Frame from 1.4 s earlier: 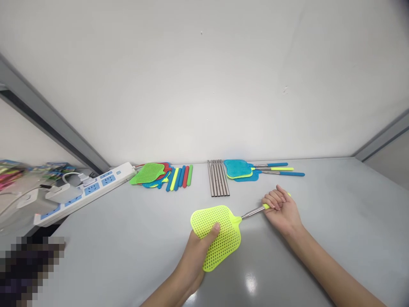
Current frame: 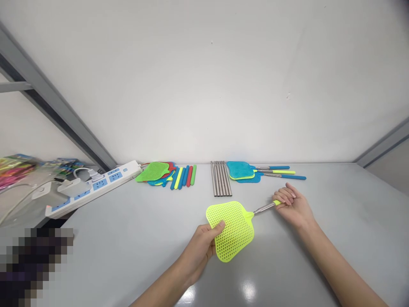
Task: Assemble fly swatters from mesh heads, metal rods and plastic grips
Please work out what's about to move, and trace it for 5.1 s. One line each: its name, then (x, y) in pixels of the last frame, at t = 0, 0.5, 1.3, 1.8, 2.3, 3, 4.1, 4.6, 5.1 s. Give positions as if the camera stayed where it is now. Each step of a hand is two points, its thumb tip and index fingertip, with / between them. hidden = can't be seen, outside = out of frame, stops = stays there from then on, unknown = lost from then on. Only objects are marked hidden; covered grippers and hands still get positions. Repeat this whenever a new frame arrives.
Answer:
neon yellow fly swatter: (243, 221) (238, 215) (233, 210) (234, 204) (241, 192) (251, 173) stops
left hand: (223, 222)/(236, 227) (219, 219)/(230, 218) (214, 212)/(224, 212) (212, 209)/(220, 204) (211, 210)/(216, 205) (213, 215)/(221, 218) (212, 212)/(221, 214) (212, 212)/(222, 213) (208, 206)/(213, 201)
right hand: (287, 186)/(296, 199) (280, 182)/(284, 186) (264, 191)/(257, 193) (265, 190)/(259, 191) (271, 186)/(267, 183) (281, 174)/(279, 174) (278, 172)/(275, 174) (280, 173)/(276, 172) (261, 177)/(258, 179)

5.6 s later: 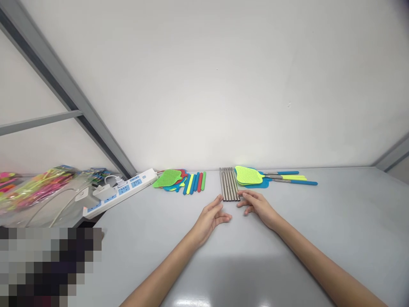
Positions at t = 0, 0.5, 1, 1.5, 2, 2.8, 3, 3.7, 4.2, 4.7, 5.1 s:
green mesh swatter head: (169, 177) (169, 177) (169, 177) (169, 177) (171, 176) (181, 174) (187, 173) (201, 188) (209, 193) (212, 198) (214, 200)
left hand: (223, 203)/(225, 195) (223, 204)/(225, 196) (182, 185)/(184, 180) (174, 188)/(171, 179) (180, 189)/(174, 177) (175, 187)/(170, 180) (179, 187)/(172, 181) (193, 196)/(187, 188) (205, 209)/(204, 197) (214, 217)/(220, 212) (216, 219)/(223, 213)
right hand: (243, 194)/(239, 194) (244, 191)/(241, 193) (249, 190)/(246, 193) (251, 191)/(248, 192) (250, 191)/(246, 191) (249, 191)/(244, 192) stops

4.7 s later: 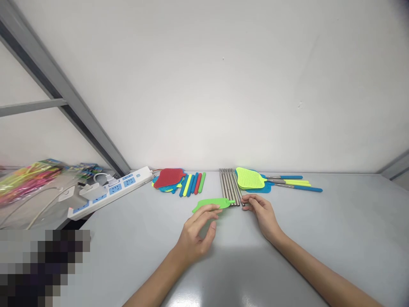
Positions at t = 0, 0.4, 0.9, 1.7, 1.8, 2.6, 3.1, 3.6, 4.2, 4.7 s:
green mesh swatter head: (212, 205) (213, 206) (212, 206) (219, 202) (219, 201) (214, 196) (206, 195) (199, 191) (200, 195) (198, 195)
metal rod: (238, 187) (238, 187) (238, 187) (238, 187) (238, 187) (238, 187) (238, 188) (271, 226) (314, 272) (307, 245)
left hand: (212, 226)/(220, 221) (215, 228)/(223, 223) (216, 235)/(224, 230) (221, 244)/(228, 240) (220, 242)/(229, 235) (201, 208)/(207, 204) (195, 203)/(199, 200) (185, 199)/(190, 196) (187, 201)/(193, 198) (186, 203)/(192, 199)
right hand: (250, 198)/(244, 198) (250, 197)/(245, 198) (246, 200)/(240, 202) (244, 202)/(241, 212) (243, 202)/(242, 212) (248, 199)/(240, 201) (247, 199)/(241, 203) (291, 219)/(283, 227) (324, 243)/(309, 230) (337, 262)/(333, 251)

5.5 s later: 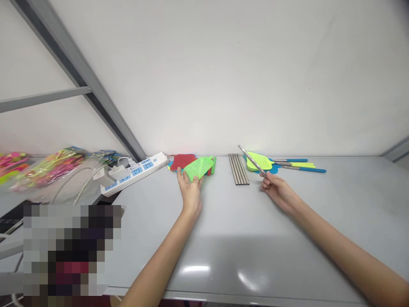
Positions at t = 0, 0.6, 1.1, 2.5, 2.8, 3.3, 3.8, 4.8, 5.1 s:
green mesh swatter head: (199, 168) (209, 169) (213, 176) (217, 177) (218, 177) (222, 179) stops
metal rod: (253, 162) (251, 162) (250, 167) (252, 171) (255, 171) (261, 176) stops
left hand: (199, 177)/(178, 167) (203, 180)/(198, 173) (206, 182)/(208, 177) (209, 181)/(211, 177) (208, 180)/(211, 176) (212, 181)/(214, 179) (214, 182)/(215, 181) (215, 182)/(216, 180) (214, 182)/(209, 172)
right hand: (268, 173)/(262, 176) (269, 170)/(267, 169) (271, 169)/(268, 170) (274, 168)/(270, 169) (278, 168)/(272, 170) (284, 170)/(280, 174) (284, 170)/(282, 174) (283, 169)/(278, 174) (282, 169)/(277, 174)

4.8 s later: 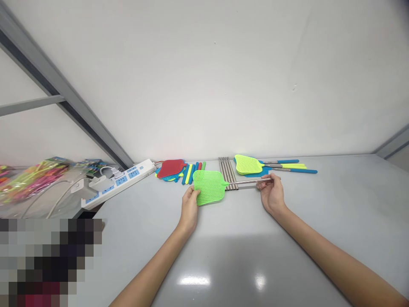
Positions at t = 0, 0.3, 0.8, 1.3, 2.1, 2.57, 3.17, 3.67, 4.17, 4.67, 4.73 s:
green mesh swatter head: (209, 188) (208, 188) (214, 189) (213, 190) (211, 191) (210, 192) (211, 191) (211, 191) (220, 195) stops
metal rod: (251, 182) (250, 182) (261, 186) (261, 187) (260, 189) (259, 190) (261, 191) (261, 191) (271, 192) stops
left hand: (201, 191)/(202, 188) (200, 191)/(196, 180) (206, 191)/(202, 179) (207, 192)/(203, 178) (201, 192)/(198, 179) (207, 192)/(197, 180) unknown
right hand: (271, 174)/(267, 179) (270, 173)/(266, 178) (270, 174)/(270, 186) (268, 176)/(265, 186) (257, 180)/(258, 195) (254, 185)/(256, 199) (255, 186)/(259, 201) (255, 185)/(255, 202) (250, 185)/(250, 201) stops

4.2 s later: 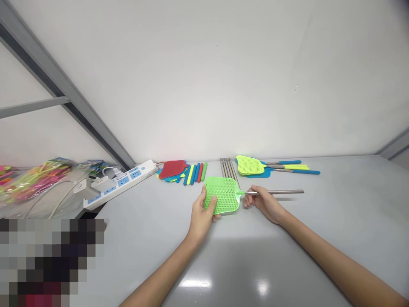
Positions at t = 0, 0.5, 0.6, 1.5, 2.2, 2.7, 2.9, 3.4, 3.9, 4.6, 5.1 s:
green mesh swatter head: (222, 195) (222, 195) (222, 195) (218, 191) (219, 193) (221, 196) (220, 196) (222, 196) (222, 196) (218, 194) (222, 226)
left hand: (218, 196)/(208, 183) (217, 196)/(214, 186) (217, 196)/(214, 187) (211, 191)/(211, 187) (213, 193)/(215, 191) (215, 196)/(216, 195) (215, 197)/(216, 195) (216, 198)/(217, 197) (216, 199)/(217, 197) (202, 185)/(207, 194) (207, 193)/(207, 180)
right hand: (253, 185)/(253, 202) (250, 186)/(251, 202) (250, 186)/(251, 202) (262, 179)/(260, 198) (257, 183)/(261, 201) (258, 182)/(261, 202) (258, 182)/(261, 202) (259, 182)/(262, 201) (260, 182)/(262, 201) (256, 186)/(260, 202) (255, 193)/(263, 209)

